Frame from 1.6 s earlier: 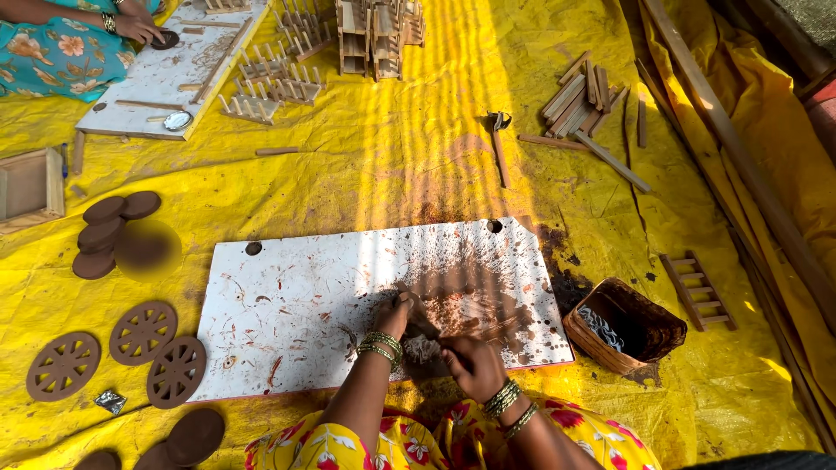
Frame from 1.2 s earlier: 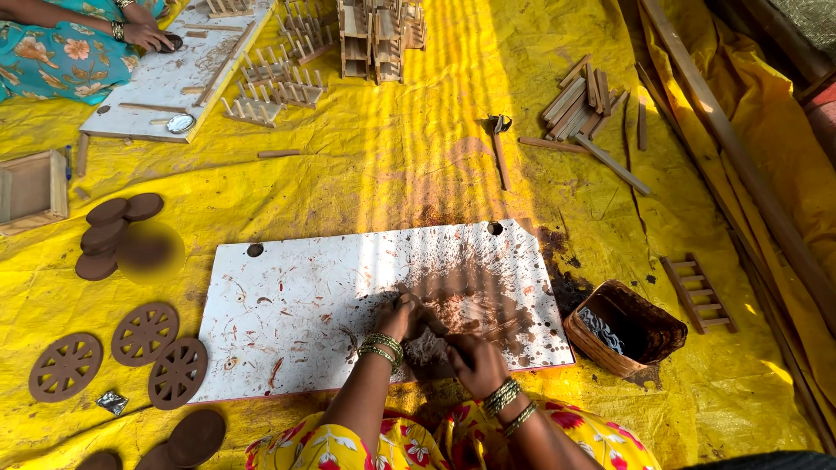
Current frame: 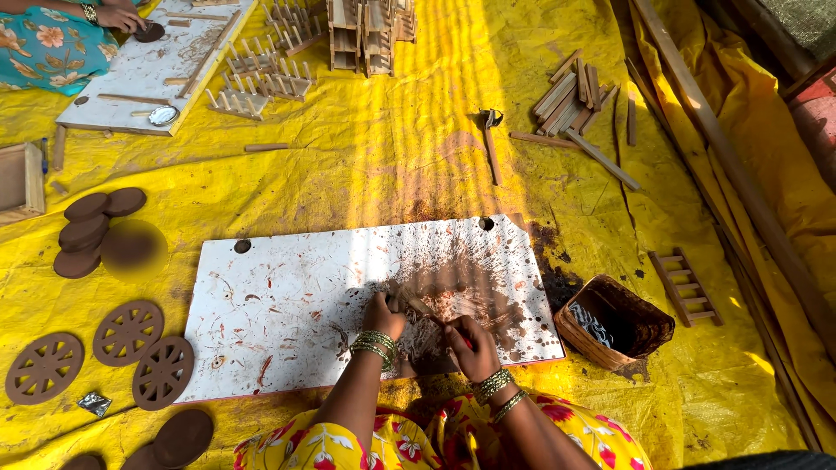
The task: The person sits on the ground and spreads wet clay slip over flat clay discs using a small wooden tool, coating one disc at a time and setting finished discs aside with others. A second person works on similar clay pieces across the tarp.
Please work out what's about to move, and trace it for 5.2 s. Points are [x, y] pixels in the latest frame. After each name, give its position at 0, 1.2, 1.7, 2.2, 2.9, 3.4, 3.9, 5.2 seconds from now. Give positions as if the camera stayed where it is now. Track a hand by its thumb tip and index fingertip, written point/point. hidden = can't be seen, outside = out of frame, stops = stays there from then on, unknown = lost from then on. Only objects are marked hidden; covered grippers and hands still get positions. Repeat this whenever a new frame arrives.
round brown clay disc: [395, 300] [398, 310] [394, 306] [391, 306] [384, 298] [381, 310] [385, 318] [400, 335]
small flat spreading tool: [425, 311] [428, 309] [425, 309] [415, 315] [412, 309] [400, 331] [403, 346] [452, 338]
left hand: [397, 311]/[387, 297] [395, 320]/[391, 307] [395, 316]/[393, 314] [400, 311]/[385, 305] [381, 309]/[377, 288] [373, 287]/[385, 297] [375, 295]/[385, 308] [378, 316]/[396, 308]
right hand: [447, 328]/[450, 334] [449, 343]/[441, 313] [445, 344]/[433, 315] [430, 348]/[419, 315] [441, 347]/[430, 324] [421, 356]/[407, 336] [423, 379]/[413, 347] [466, 368]/[463, 334]

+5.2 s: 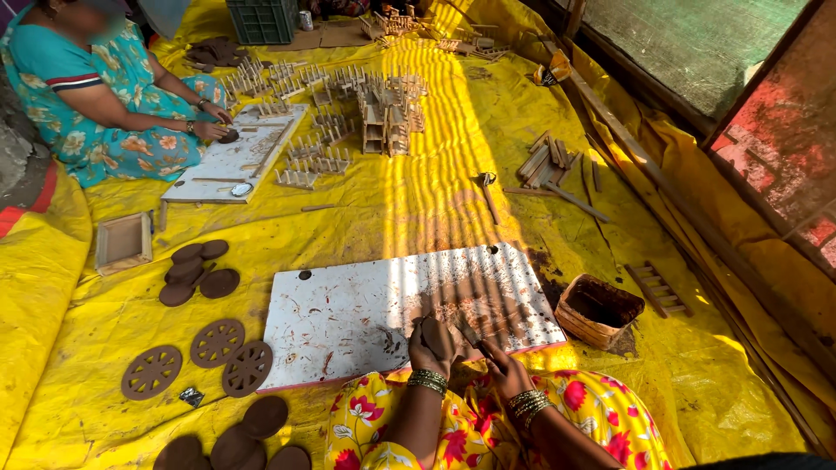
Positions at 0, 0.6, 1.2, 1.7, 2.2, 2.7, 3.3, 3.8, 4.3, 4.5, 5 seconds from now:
round brown clay disc: [432, 336] [447, 324] [417, 294] [408, 311] [395, 313] [402, 311] [416, 323] [430, 330] [427, 334] [418, 333] [418, 325]
small flat spreading tool: [474, 339] [472, 343] [471, 316] [434, 340] [440, 327] [455, 318] [440, 323] [448, 318] [444, 323] [432, 338] [433, 343]
left hand: [414, 320]/[428, 314] [430, 302]/[441, 303] [422, 287]/[423, 285] [386, 303]/[403, 300] [367, 311]/[393, 300] [375, 306]/[393, 301] [403, 310]/[414, 303] [418, 313]/[429, 314] [415, 313]/[424, 311] [400, 317]/[413, 313] [403, 312]/[422, 312]
right hand: [488, 363]/[483, 337] [485, 363]/[480, 344] [484, 344]/[482, 327] [463, 364]/[448, 339] [468, 361]/[453, 326] [468, 343]/[463, 318] [463, 349]/[450, 324] [464, 341]/[457, 317] [466, 348]/[455, 324] [462, 364]/[447, 347] [463, 369]/[446, 347]

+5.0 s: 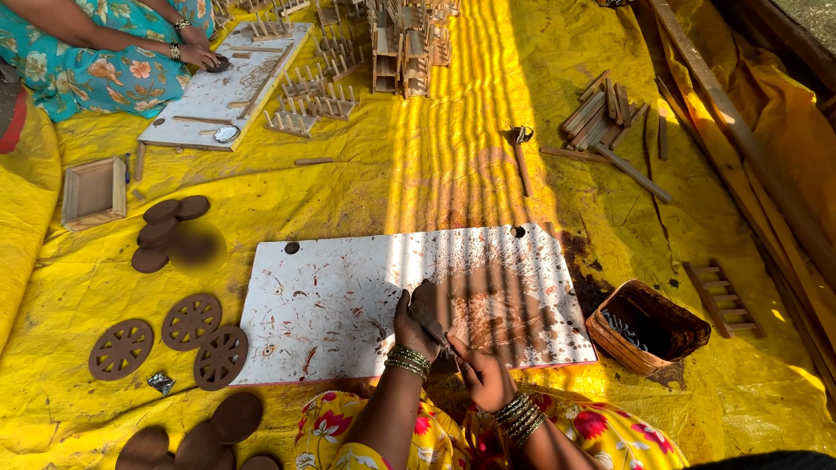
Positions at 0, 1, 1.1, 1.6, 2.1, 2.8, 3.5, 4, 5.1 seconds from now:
round brown clay disc: [423, 307] [409, 302] [409, 304] [416, 303] [414, 301] [410, 299] [406, 298] [438, 322] [418, 294]
small flat spreading tool: [438, 333] [434, 325] [430, 333] [440, 326] [442, 324] [432, 336] [443, 329] [456, 319] [450, 318]
left hand: [407, 292]/[429, 291] [390, 291]/[401, 280] [386, 293]/[402, 285] [401, 289]/[403, 279] [385, 290]/[407, 278] [390, 293]/[400, 284] [382, 294]/[394, 282] [426, 297]/[436, 295] [402, 285]/[414, 282]
right hand: [469, 366]/[452, 339] [463, 363]/[451, 334] [469, 377]/[452, 342] [474, 367]/[453, 332] [476, 368]/[457, 331] [468, 379]/[447, 341] [468, 372]/[454, 333] [486, 362]/[470, 328] [471, 357]/[468, 355]

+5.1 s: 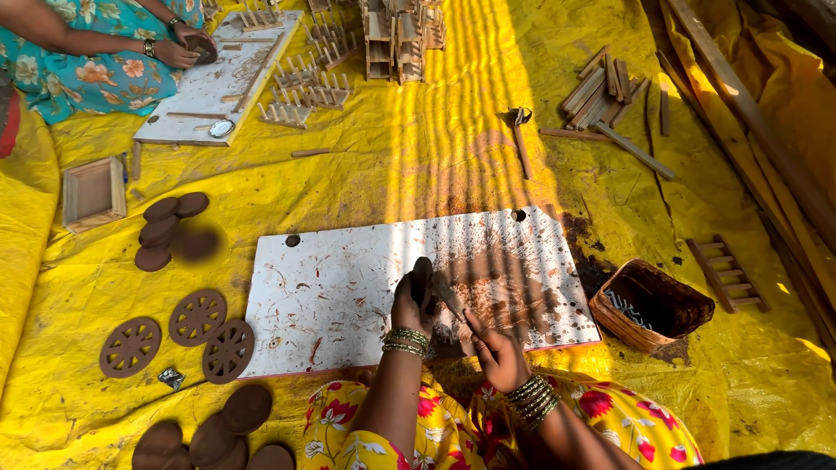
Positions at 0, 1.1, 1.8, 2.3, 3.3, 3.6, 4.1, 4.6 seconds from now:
round brown clay disc: [421, 281] [444, 303] [434, 297] [436, 299] [410, 290] [447, 303] [441, 302] [428, 298]
small flat spreading tool: [453, 303] [465, 302] [460, 306] [451, 311] [436, 320] [464, 300] [456, 306] [442, 320]
left hand: [404, 272]/[416, 269] [429, 284]/[442, 278] [415, 286]/[425, 279] [421, 286]/[433, 276] [391, 286]/[403, 277] [427, 285]/[436, 282] [425, 286]/[436, 282] [408, 280]/[422, 271]
right hand: [475, 341]/[473, 339] [491, 348]/[475, 306] [488, 345]/[471, 314] [472, 345]/[465, 312] [470, 361]/[453, 327] [493, 345]/[476, 310] [485, 349]/[468, 309] [469, 356]/[456, 325]

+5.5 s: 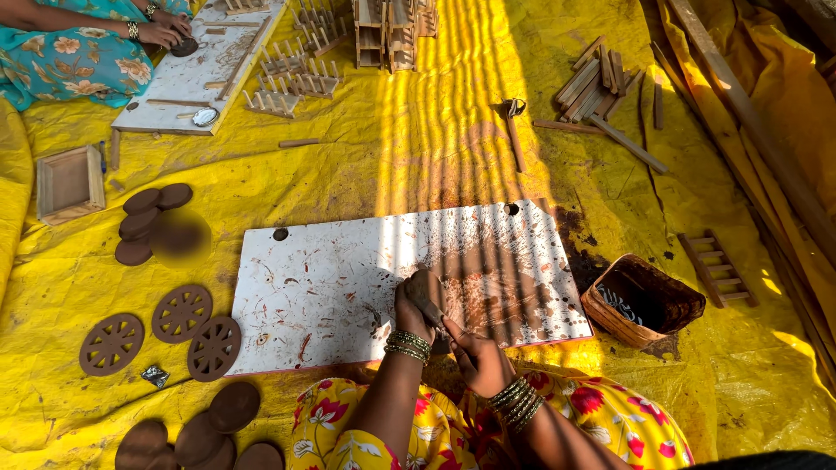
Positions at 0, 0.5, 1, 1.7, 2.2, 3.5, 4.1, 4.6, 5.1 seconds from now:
round brown clay disc: [425, 292] [424, 290] [411, 291] [436, 304] [418, 290] [452, 310] [452, 310] [419, 289] [399, 286]
small flat spreading tool: [434, 312] [439, 307] [427, 321] [454, 303] [435, 315] [462, 294] [462, 296] [434, 317] [436, 315]
left hand: [402, 282]/[420, 278] [410, 281]/[422, 275] [392, 276]/[408, 268] [418, 281]/[432, 277] [397, 273]/[418, 271] [439, 287]/[446, 282] [444, 298]/[451, 287] [399, 279]/[407, 265] [376, 282]/[384, 261]
right hand: [462, 350]/[449, 321] [471, 346]/[452, 308] [459, 360]/[441, 320] [471, 336]/[463, 309] [457, 351]/[445, 319] [470, 341]/[475, 306] [470, 338]/[473, 301] [453, 359]/[447, 318] [451, 355]/[449, 314]

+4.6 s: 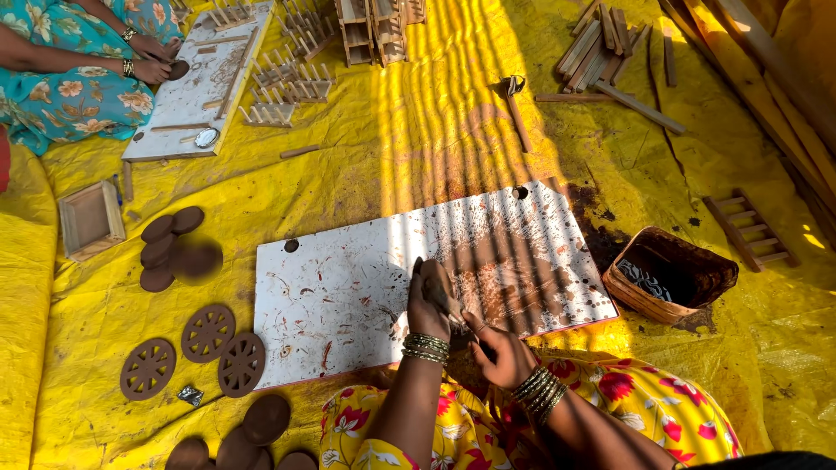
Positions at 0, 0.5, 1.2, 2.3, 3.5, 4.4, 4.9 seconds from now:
round brown clay disc: [435, 283] [414, 282] [443, 281] [447, 286] [455, 282] [445, 276] [450, 274]
small flat spreading tool: [453, 309] [454, 308] [460, 304] [465, 303] [479, 295] [478, 294] [521, 266]
left hand: [414, 275]/[421, 260] [392, 281]/[397, 259] [421, 272]/[437, 265] [428, 270]/[444, 264] [438, 263]/[454, 258] [422, 260]/[438, 254] [430, 254]/[446, 253]
right hand: [477, 350]/[466, 310] [474, 346]/[468, 306] [487, 343]/[474, 301] [490, 341]/[480, 300] [495, 334]/[492, 300] [503, 340]/[493, 303] [517, 313]/[525, 284]

